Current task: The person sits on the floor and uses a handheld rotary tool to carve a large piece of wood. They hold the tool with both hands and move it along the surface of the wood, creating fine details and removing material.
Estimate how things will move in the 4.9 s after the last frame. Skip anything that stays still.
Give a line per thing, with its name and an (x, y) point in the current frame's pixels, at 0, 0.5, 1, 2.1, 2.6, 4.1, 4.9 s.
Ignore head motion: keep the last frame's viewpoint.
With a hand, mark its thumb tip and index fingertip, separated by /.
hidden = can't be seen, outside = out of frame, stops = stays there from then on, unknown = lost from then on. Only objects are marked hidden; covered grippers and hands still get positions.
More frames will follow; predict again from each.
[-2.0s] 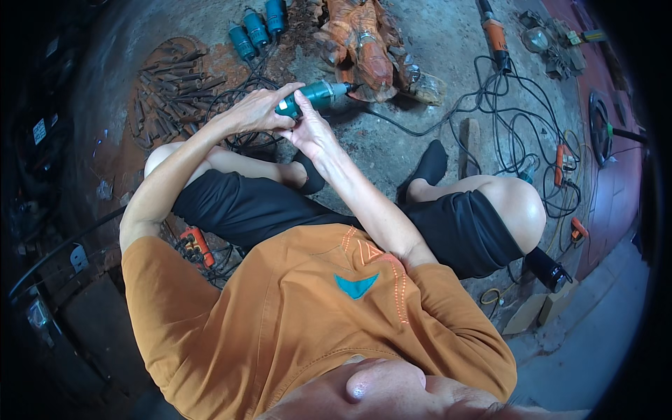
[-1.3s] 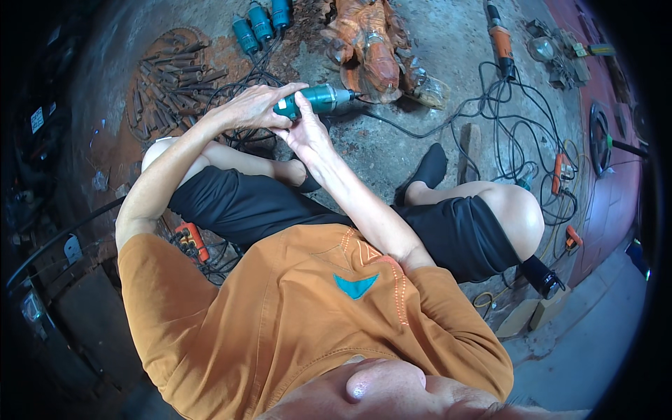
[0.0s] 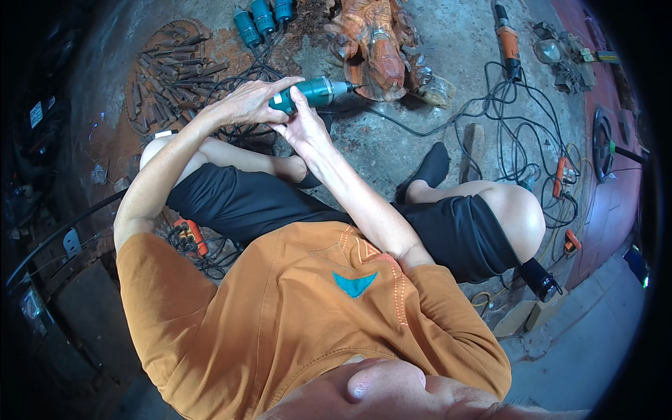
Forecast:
teal rotary tool: (311, 94) (304, 99) (304, 91) (295, 93) (294, 79) (298, 77) (290, 88)
left hand: (285, 120)/(302, 79) (281, 123)/(299, 82) (284, 118)/(296, 76) (273, 122)/(289, 81) (275, 106)/(289, 67) (281, 105)/(290, 66) (270, 116)/(286, 75)
right hand: (294, 90)/(290, 88) (293, 94)/(285, 93) (290, 88)/(286, 85) (282, 91)/(274, 90) (282, 77)/(276, 77) (285, 76)/(282, 74) (274, 88)/(277, 85)

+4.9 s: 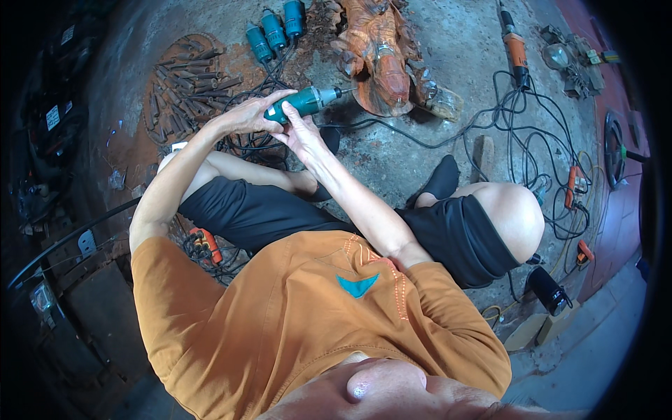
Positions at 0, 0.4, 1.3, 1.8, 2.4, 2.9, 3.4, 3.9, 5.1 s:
left hand: (282, 132)/(296, 91) (286, 128)/(298, 88) (277, 133)/(293, 92) (280, 133)/(295, 94) (287, 127)/(296, 89) (287, 125)/(296, 87) (288, 124)/(296, 87) (290, 123)/(297, 87) (272, 143)/(286, 95)

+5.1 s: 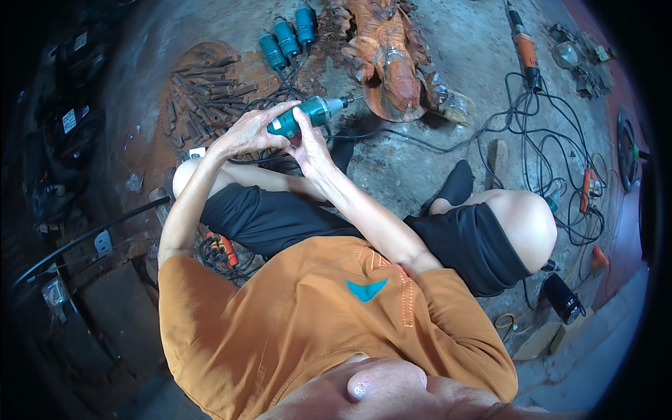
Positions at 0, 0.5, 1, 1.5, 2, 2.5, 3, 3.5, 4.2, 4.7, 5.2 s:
teal rotary tool: (306, 115) (288, 118) (297, 109) (303, 105) (303, 110) (302, 107) (305, 106) (306, 111) (309, 107) (321, 105) (321, 109)
left hand: (286, 148)/(298, 102) (276, 152)/(276, 103) (288, 142)/(286, 92) (293, 135)/(293, 86) (292, 140)/(295, 91) (293, 140)/(292, 90) (297, 136)/(294, 87) (296, 142)/(295, 94) (293, 138)/(304, 84) (319, 142)/(323, 92) (321, 149)/(309, 91)
right hand: (298, 111)/(294, 111) (285, 110)/(278, 112) (300, 95)/(286, 105) (309, 87)/(289, 96) (309, 92)/(290, 101) (307, 92)/(290, 101) (309, 89)/(293, 98) (309, 94)/(292, 104) (319, 91)/(296, 95) (345, 81)/(310, 86) (359, 80)/(318, 86)

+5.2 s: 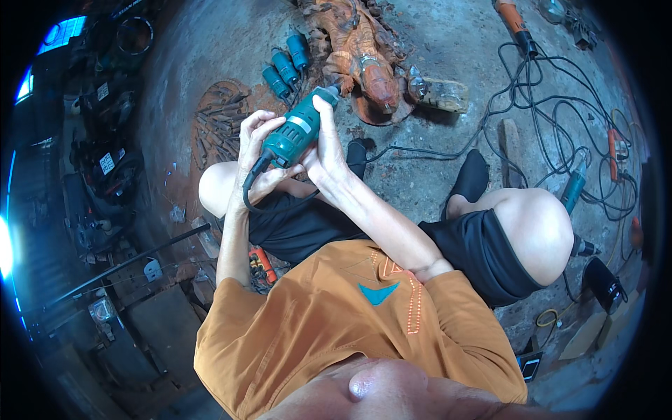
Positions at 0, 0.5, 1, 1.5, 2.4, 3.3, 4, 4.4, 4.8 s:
left hand: (304, 165)/(281, 118) (314, 149)/(290, 112) (315, 145)/(293, 109) (317, 150)/(295, 114) stops

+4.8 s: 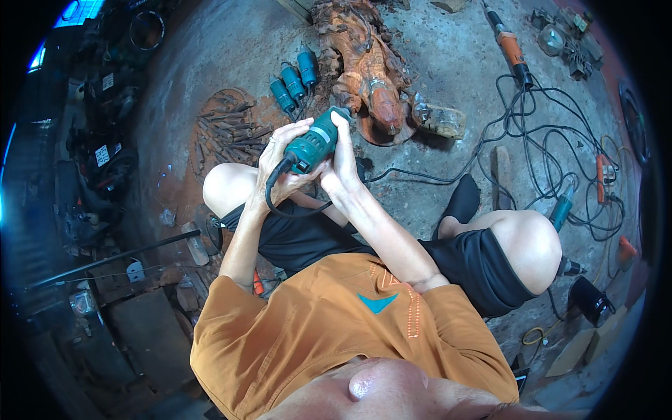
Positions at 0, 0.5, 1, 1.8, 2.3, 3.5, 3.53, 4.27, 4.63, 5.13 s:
teal rotary tool: (316, 142) (316, 143) (315, 139) (314, 143) (313, 141) (296, 158) (297, 159) (288, 143) (289, 132) (291, 132)
left hand: (325, 163)/(307, 126) (324, 164)/(307, 126) (323, 159)/(307, 123) (324, 164)/(308, 127) (321, 162)/(304, 125) (289, 186)/(286, 144) (293, 188)/(287, 145) (278, 176)/(282, 129) (275, 166)/(281, 117) (275, 163)/(285, 117)
right hand: (343, 112)/(314, 121) (343, 113)/(312, 122) (338, 110)/(315, 119) (340, 116)/(312, 123) (336, 113)/(314, 120) (296, 142)/(287, 149) (296, 142)/(289, 150) (289, 130)/(277, 141) (290, 119)/(278, 132) (295, 120)/(281, 132)

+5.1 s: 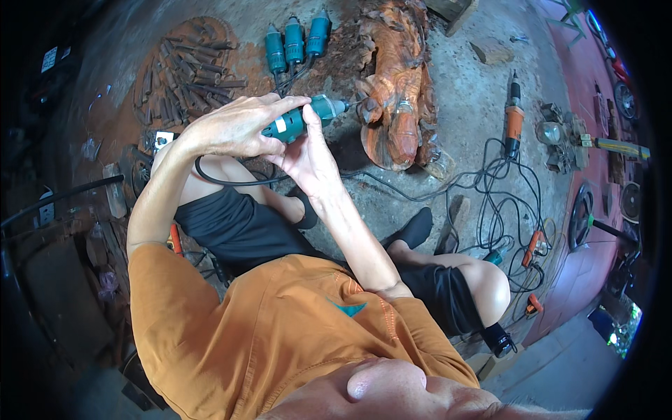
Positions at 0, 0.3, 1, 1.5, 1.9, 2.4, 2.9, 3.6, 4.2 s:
teal rotary tool: (302, 118) (303, 122) (302, 128) (300, 130) (296, 132) (296, 134) (301, 128) stops
left hand: (273, 151)/(304, 97) (276, 154)/(303, 100) (282, 159)/(304, 109) (278, 160)/(305, 108) (274, 162)/(303, 109) (272, 162)/(301, 113) (276, 157)/(304, 107) stops

